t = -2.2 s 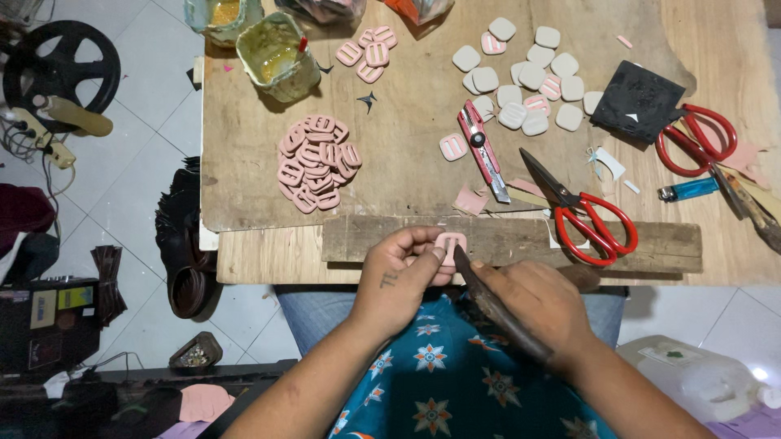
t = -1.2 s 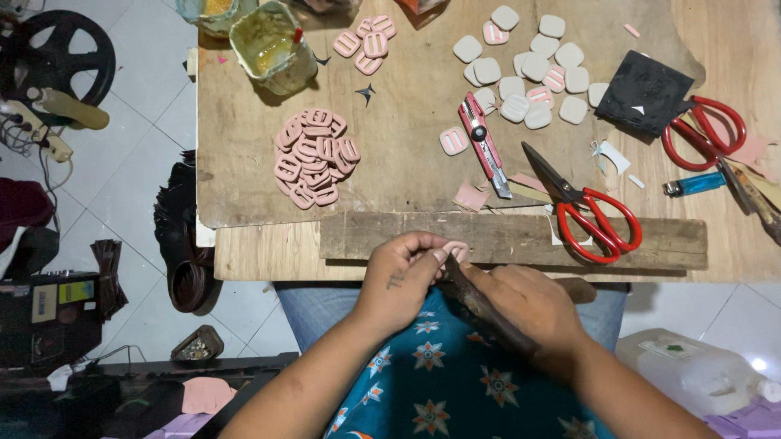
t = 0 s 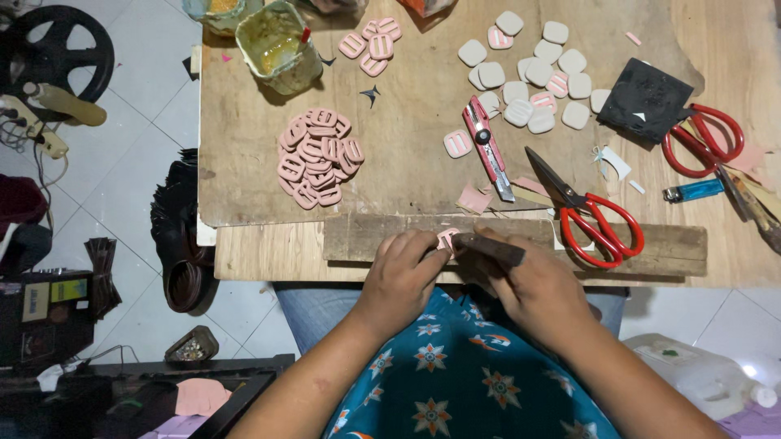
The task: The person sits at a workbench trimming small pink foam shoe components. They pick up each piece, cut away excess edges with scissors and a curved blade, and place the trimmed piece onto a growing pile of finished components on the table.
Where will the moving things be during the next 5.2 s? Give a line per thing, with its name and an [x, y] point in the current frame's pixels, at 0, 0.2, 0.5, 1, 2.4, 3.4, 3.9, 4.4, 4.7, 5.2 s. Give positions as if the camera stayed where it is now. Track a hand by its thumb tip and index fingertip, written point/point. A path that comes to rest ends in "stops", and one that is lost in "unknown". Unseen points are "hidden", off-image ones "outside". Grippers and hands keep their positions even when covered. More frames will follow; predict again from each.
hammer with dark handle: [491, 252] [479, 242] [482, 251] [495, 241] [502, 274] [500, 247] [508, 248] [499, 254] [496, 248] [523, 259]
red-handled scissors: [583, 210] [583, 210] [583, 210] [583, 210] [583, 210] [583, 210] [583, 210] [583, 210] [583, 210] [569, 202]
pink covered square piece: hidden hidden hidden hidden hidden hidden hidden [409, 130] [424, 195] [430, 220]
left hand: [436, 269]/[449, 251] [435, 269]/[448, 251] [436, 271]/[446, 254] [449, 263]/[447, 252] [437, 266]/[435, 258] [356, 123]/[357, 111] [403, 81]/[397, 70] [408, 134]/[403, 104] [419, 193]/[415, 183] [421, 224]/[422, 204]
right hand: [484, 275]/[481, 236] [473, 260]/[467, 220] [477, 274]/[468, 233] [481, 262]/[478, 230] [485, 290]/[476, 251] [509, 261]/[504, 217] [509, 263]/[504, 218] [485, 266]/[483, 230] [483, 264]/[474, 227] [567, 222]/[586, 196]

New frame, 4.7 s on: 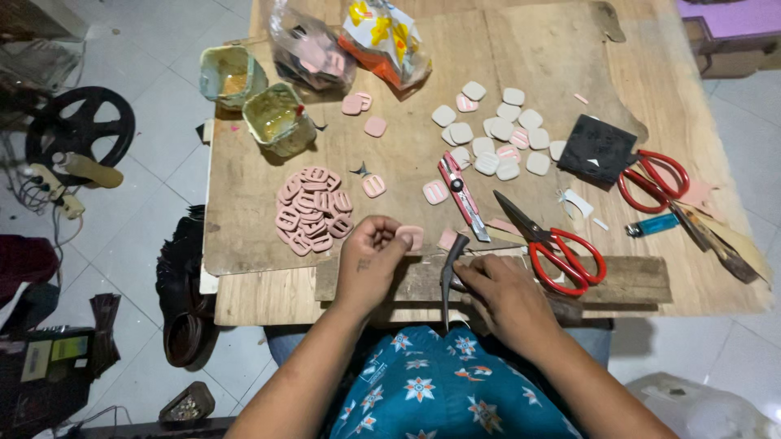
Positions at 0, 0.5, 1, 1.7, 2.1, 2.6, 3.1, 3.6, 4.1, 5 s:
hammer with dark handle: [470, 282] [494, 291] stops
red-handled scissors: [545, 243] [543, 240] [520, 317] [498, 326] [492, 327] [489, 328] [491, 326] [493, 325] [481, 325] [488, 323]
pink covered square piece: [410, 238] [415, 261] [418, 245] [427, 256] stops
left hand: [405, 237]/[401, 227] [407, 265]/[408, 246] [406, 247]/[409, 236] [412, 253]/[422, 243] [410, 258]/[421, 249] [407, 258]/[416, 247] [406, 253]/[414, 253] [399, 252]/[415, 264] [401, 253]/[412, 261] [406, 254]/[419, 260]
right hand: [467, 301]/[457, 266] [546, 259]/[562, 234] [510, 344]/[518, 295] [514, 345]/[481, 341] [494, 347]/[479, 345] [490, 352]/[495, 357] [493, 353]/[480, 341] [503, 339]/[482, 347] [486, 348]/[495, 357] [491, 343]/[476, 342]

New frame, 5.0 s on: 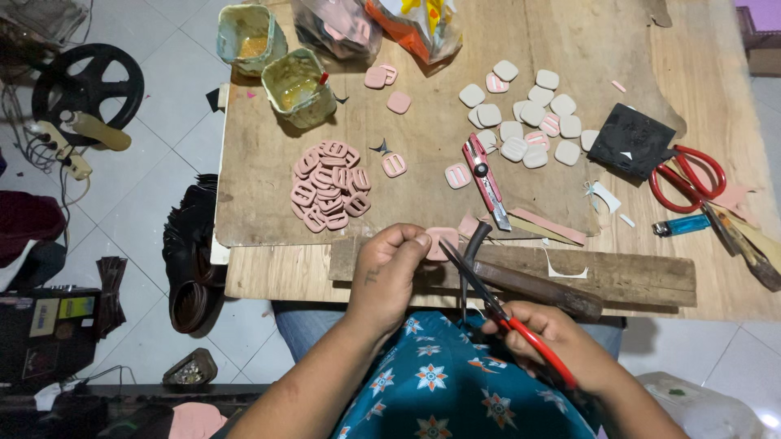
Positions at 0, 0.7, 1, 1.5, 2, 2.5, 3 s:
red-handled scissors: [503, 313] [506, 314] [503, 313] [503, 315] [498, 315] [576, 233] [581, 235]
pink covered square piece: [442, 243] [431, 231] [437, 237] [436, 242] [428, 237] [422, 248] [429, 250]
left hand: [424, 238]/[436, 245] [427, 239]/[425, 222] [419, 232]/[428, 236] [418, 232]/[429, 245] [411, 228]/[421, 236] [415, 250]/[423, 238] [420, 256]/[420, 241]
right hand: [503, 333]/[485, 331] [509, 339]/[489, 330] [502, 338]/[489, 329] [501, 337]/[491, 333] [500, 349]/[510, 337] [582, 255]/[609, 254] [510, 304]/[514, 265]

